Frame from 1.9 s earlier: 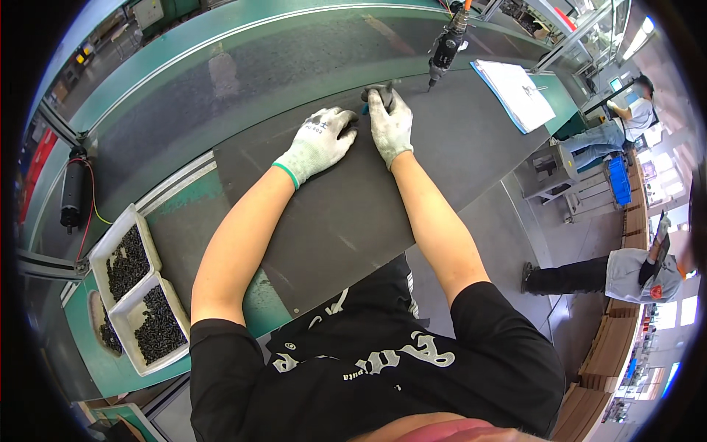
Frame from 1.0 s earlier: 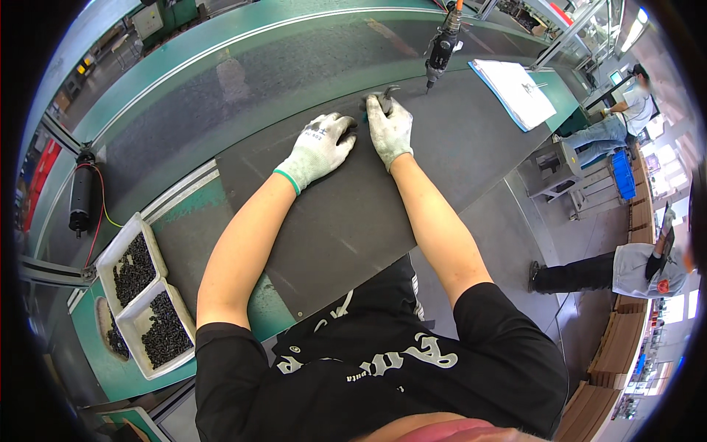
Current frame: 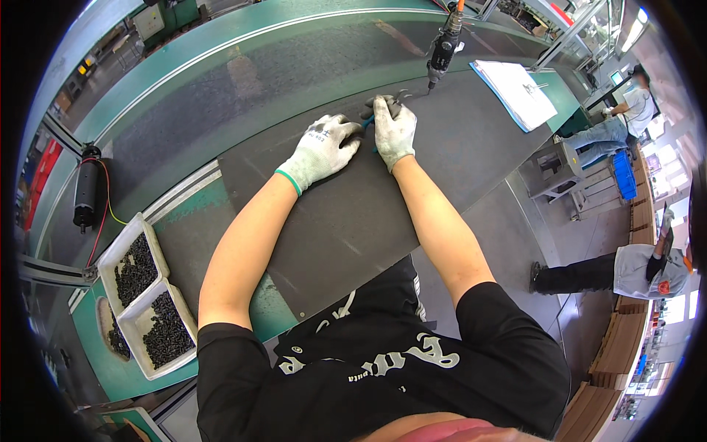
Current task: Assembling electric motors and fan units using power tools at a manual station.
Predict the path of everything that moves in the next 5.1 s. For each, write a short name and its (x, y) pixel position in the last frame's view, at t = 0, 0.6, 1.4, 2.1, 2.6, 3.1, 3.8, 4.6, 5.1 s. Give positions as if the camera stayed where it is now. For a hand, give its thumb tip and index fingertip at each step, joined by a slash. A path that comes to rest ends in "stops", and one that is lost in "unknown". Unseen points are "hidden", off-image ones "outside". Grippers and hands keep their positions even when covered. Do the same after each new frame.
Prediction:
blue-handled circlip pliers: (383, 110) (383, 112) (383, 119) (381, 118) (380, 118) (377, 118) (373, 125) (439, 131) (433, 127)
left hand: (355, 142)/(357, 130) (354, 141)/(356, 128) (356, 145)/(357, 135) (354, 146)/(354, 133) (353, 146)/(354, 134) (354, 144)/(351, 133) (347, 209)/(342, 177) (342, 209)/(342, 185) (341, 209)/(339, 186)
right hand: (375, 100)/(370, 107) (378, 100)/(371, 106) (376, 102)/(371, 111) (375, 100)/(370, 107) (372, 104)/(367, 110) (376, 101)/(376, 103) (369, 100)/(372, 90) (413, 125)/(418, 115) (409, 126)/(401, 112)

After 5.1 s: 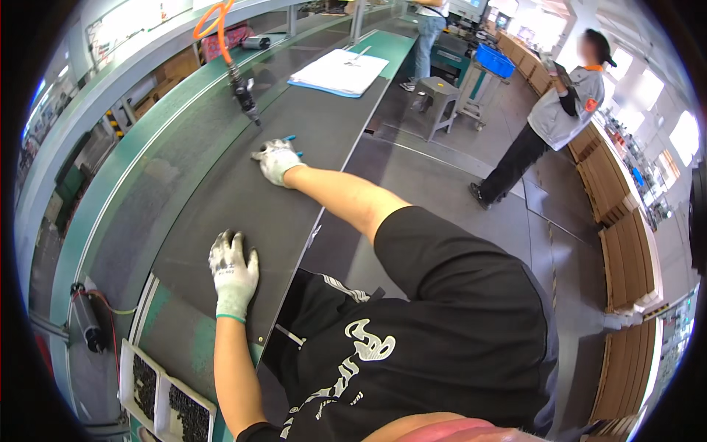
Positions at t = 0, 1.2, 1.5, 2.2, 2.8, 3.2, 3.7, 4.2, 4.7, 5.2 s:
gray electric motor with fan and wires: (87, 319) (87, 309) (85, 293) (142, 230) (165, 221) (186, 243) (190, 235) stops
pneumatic screwdriver with orange hose: (243, 95) (243, 95) (243, 95) (243, 95) (243, 95) (243, 95) (243, 95) (246, 94) (243, 109) (225, 137)
left hand: (249, 252)/(238, 236) (266, 246)/(257, 236) (272, 245)/(269, 231) (267, 250)/(255, 239) (307, 224)/(286, 207) (250, 333)/(249, 333) (126, 377)/(124, 378) (131, 397)/(130, 399) (129, 394)/(126, 399) (222, 314)/(225, 314)
right hand: (265, 161)/(255, 155) (95, 349)/(102, 344) (99, 330)/(104, 324) (167, 238)/(174, 220) (193, 243)/(202, 229) (238, 271)/(230, 261) (297, 79)/(294, 79) (248, 112)/(246, 105) (240, 158)/(230, 137) (240, 201)/(208, 189)

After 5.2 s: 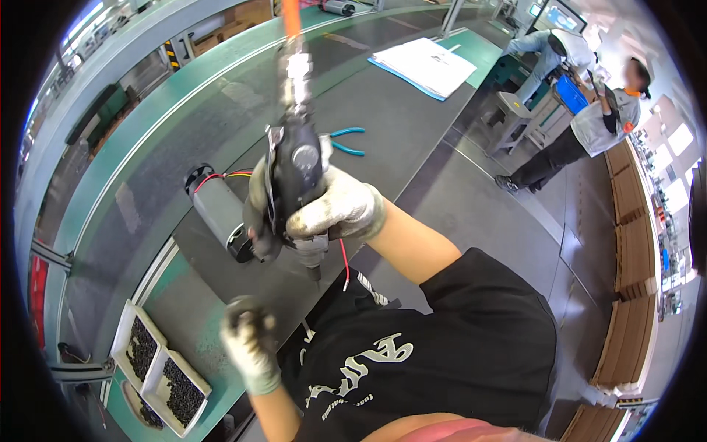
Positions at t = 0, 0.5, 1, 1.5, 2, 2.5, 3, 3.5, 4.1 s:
pneumatic screwdriver with orange hose: (296, 177) (226, 270) (258, 245) (297, 208) (295, 205) (276, 228) (233, 252) (239, 211) (221, 232)
small black screw: hidden hidden hidden hidden hidden (280, 269) (268, 256) (259, 244) (251, 248)
left hand: (241, 315)/(243, 311) (280, 291)/(286, 273) (281, 280)/(295, 272) (262, 287)/(280, 277) (261, 287)/(276, 275) (270, 274)/(283, 268) (265, 267)/(288, 264) (268, 248)/(278, 243) (272, 249)/(272, 245)
right hand: (295, 232)/(252, 194) (298, 202)/(284, 163) (319, 151)/(300, 122) (342, 140)/(329, 127) (343, 140)/(326, 129) (313, 145)/(290, 140) (257, 175)/(231, 175) (270, 136)/(248, 141) (248, 158)/(224, 169)

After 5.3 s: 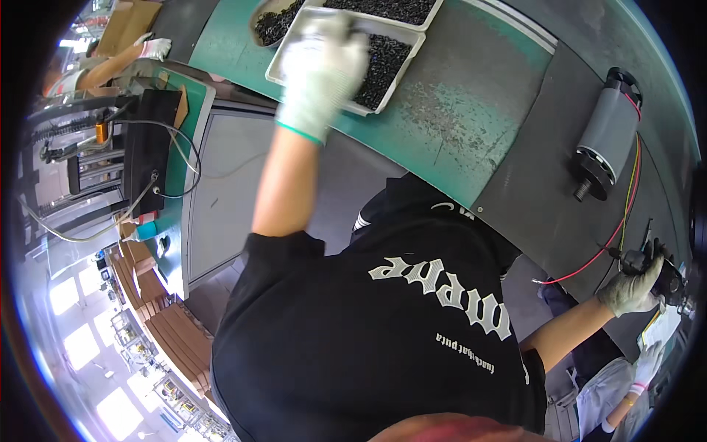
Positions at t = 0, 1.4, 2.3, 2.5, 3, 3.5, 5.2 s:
pneumatic screwdriver with orange hose: (659, 276) (657, 274) (652, 329) (657, 328) (663, 309) (666, 293) (654, 237)
small black screw: hidden hidden hidden hidden (595, 228) (583, 223) (590, 189)
left hand: (368, 44)/(357, 33) (316, 32)/(315, 11) (585, 229)/(585, 226) (596, 225)/(600, 229) (590, 220)/(595, 225) (582, 217)/(580, 216) (576, 186)/(578, 204)

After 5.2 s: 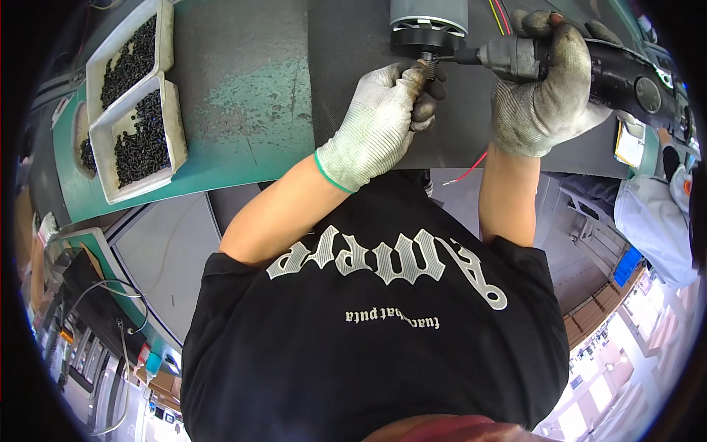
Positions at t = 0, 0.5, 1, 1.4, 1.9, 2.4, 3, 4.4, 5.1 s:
pneumatic screwdriver with orange hose: (563, 66) (641, 104) (646, 81) stops
left hand: (423, 65)/(440, 81) (438, 73)/(425, 83) (228, 96)/(217, 94) (87, 132)/(84, 131) (84, 136)/(80, 130) (78, 138)/(73, 131) (77, 139)/(76, 136) (79, 134)/(79, 128) (80, 123)/(81, 109)
right hand: (569, 38)/(582, 21) (641, 81)/(652, 74) (576, 71)/(598, 70) (570, 82)/(580, 74) (524, 51)/(535, 31) (519, 45)/(531, 27) unknown

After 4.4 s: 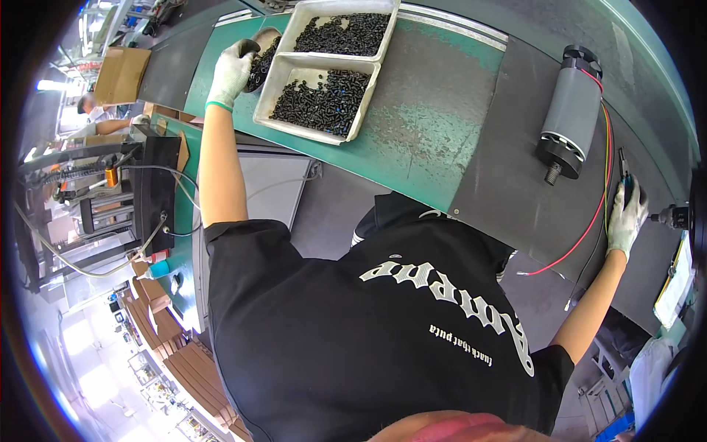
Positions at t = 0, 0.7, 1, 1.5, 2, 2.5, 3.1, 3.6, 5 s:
blue-handled circlip pliers: (626, 177) (626, 177) (637, 186) (638, 228) (667, 246) (651, 234) (640, 258) (641, 251) (659, 240)
gray electric motor with fan and wires: (571, 113) (571, 113) (571, 113) (571, 113) (571, 113) (571, 113) (571, 113) (571, 113) (568, 146)
small metal retaining ring: hidden hidden hidden hidden hidden (618, 178) (607, 190) (603, 181) hidden
left hand: (252, 51)/(253, 46) (259, 43)/(264, 34) (259, 35)/(258, 30) (592, 137)/(582, 114) (614, 170)/(614, 145) (621, 185)/(627, 172) (620, 186)/(620, 172) (618, 181)/(615, 170) (630, 188)/(623, 79)
right hand: (623, 186)/(634, 177) (622, 186)/(634, 177) (630, 189)/(642, 185) (621, 226)/(646, 180) (638, 217)/(645, 197) (635, 226)/(653, 191) (632, 242)/(644, 191) (631, 237)/(644, 186) (625, 250)/(626, 197)

